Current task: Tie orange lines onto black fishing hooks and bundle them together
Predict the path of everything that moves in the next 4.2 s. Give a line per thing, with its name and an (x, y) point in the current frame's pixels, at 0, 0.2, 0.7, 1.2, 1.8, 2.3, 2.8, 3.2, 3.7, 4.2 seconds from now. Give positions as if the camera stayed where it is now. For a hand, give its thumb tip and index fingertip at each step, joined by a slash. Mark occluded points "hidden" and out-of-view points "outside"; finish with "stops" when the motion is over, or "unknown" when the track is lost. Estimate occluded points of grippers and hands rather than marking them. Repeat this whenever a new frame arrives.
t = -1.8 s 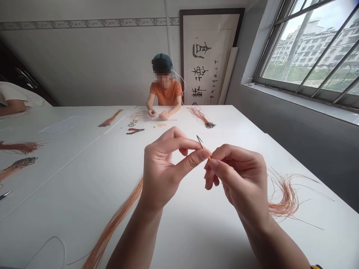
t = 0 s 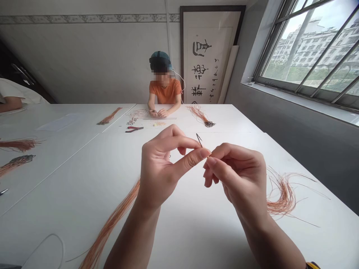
left hand: (211, 156)/(205, 157) (210, 154)/(206, 156) (210, 154)/(206, 156) (211, 156)/(206, 156) (211, 157)/(206, 157) (212, 157)/(206, 158) (210, 155)/(208, 157) (210, 155)/(206, 158) (210, 155)/(207, 159) (203, 144)/(199, 153)
right hand: (204, 160)/(210, 176) (204, 161)/(211, 177) (204, 161)/(210, 178) (202, 160)/(211, 177) (203, 160)/(211, 178) (204, 160)/(213, 178) (204, 160)/(214, 179) (203, 159)/(213, 178) (203, 158)/(212, 178) (218, 134)/(214, 137)

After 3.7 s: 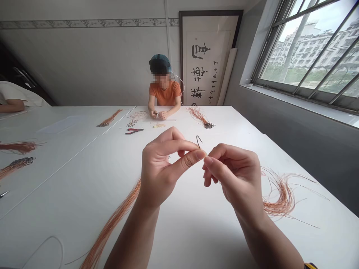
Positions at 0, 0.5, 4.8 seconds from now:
left hand: (207, 156)/(204, 160) (201, 146)/(197, 154) unknown
right hand: (201, 159)/(210, 178) (215, 135)/(212, 139) (223, 147)/(225, 145)

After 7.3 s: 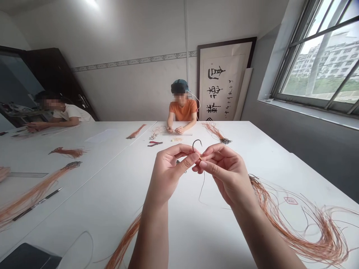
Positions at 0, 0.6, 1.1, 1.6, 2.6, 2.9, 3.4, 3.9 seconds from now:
black fishing hook with orange line: (196, 151) (199, 155) (201, 156) (203, 157) (207, 156) stops
left hand: (204, 158)/(202, 159) (209, 155)/(204, 165) (205, 157)/(202, 163) (209, 156)/(206, 163) (214, 156)/(212, 163) stops
right hand: (199, 164)/(206, 157) (204, 168)/(210, 166) (207, 167)/(214, 165) (207, 167)/(213, 164) (209, 165)/(223, 167) (209, 166)/(223, 168) (209, 166)/(225, 170) (209, 165)/(226, 171)

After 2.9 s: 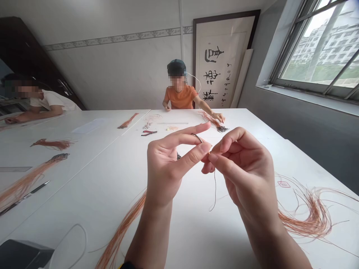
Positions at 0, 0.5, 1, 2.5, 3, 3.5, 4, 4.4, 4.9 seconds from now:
left hand: (214, 144)/(210, 152) (213, 144)/(210, 151) (213, 143)/(211, 152) (218, 147)/(212, 155) (219, 147)/(212, 156) (213, 146)/(212, 153) (212, 148)/(210, 153) (213, 148)/(211, 155) (205, 143)/(200, 148)
right hand: (207, 154)/(224, 156) (207, 155)/(227, 158) (207, 153)/(228, 159) (209, 157)/(229, 165) (212, 158)/(232, 166) (213, 157)/(232, 163) (212, 155)/(228, 161) (211, 154)/(227, 161) (212, 131)/(209, 133)

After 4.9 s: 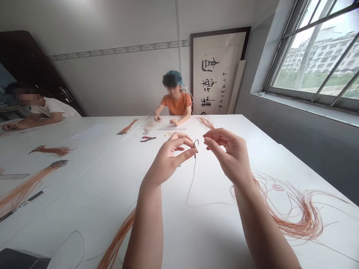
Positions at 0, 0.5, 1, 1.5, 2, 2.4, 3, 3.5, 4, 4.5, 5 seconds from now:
black fishing hook with orange line: (195, 148) (191, 149) (184, 155) (177, 161) hidden hidden hidden hidden hidden hidden hidden
black fishing hook with orange line: hidden hidden hidden hidden hidden hidden hidden hidden hidden (225, 167) (200, 156)
left hand: (199, 149)/(195, 154) (196, 151)/(192, 156) (159, 180)/(156, 175) (133, 210)/(127, 207) (136, 180)/(137, 181) (182, 153)/(181, 158) (184, 164)/(181, 157) (186, 162)/(183, 155) (185, 162)/(183, 155) (186, 163)/(183, 156) (195, 154)/(194, 149)
right hand: (205, 139)/(203, 140) (197, 150)/(199, 154) (185, 152)/(185, 153) (176, 160)/(178, 160) (176, 160)/(178, 160) (212, 163)/(214, 163) (228, 169)/(230, 166) (231, 164)/(234, 162) (224, 167)/(226, 164) (221, 166)/(223, 165) (196, 159)/(202, 164)

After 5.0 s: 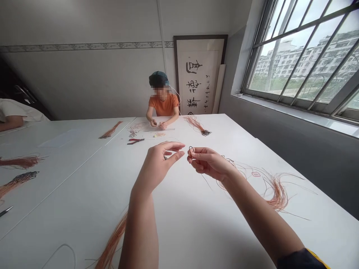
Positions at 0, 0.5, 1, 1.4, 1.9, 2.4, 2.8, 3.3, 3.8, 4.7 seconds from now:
black fishing hook with orange line: (191, 152) (179, 148) (179, 147) (177, 144) (178, 143) (179, 143) (182, 142) stops
left hand: (186, 149)/(185, 146) (181, 146)/(180, 149) (179, 145)/(181, 150) (177, 140)/(179, 147) (182, 140)/(181, 145) (182, 140)/(181, 144) (186, 144)/(186, 147) (186, 144)/(184, 149) (182, 142)/(181, 147) (185, 141)/(185, 149)
right hand: (188, 154)/(193, 159) (177, 150)/(185, 157) (181, 155)/(182, 156) (176, 154)/(179, 160) (179, 153)/(181, 159) (180, 151)/(182, 159) (182, 149)/(186, 160) (182, 150)/(186, 159) (181, 150)/(183, 159) (187, 151)/(182, 157)

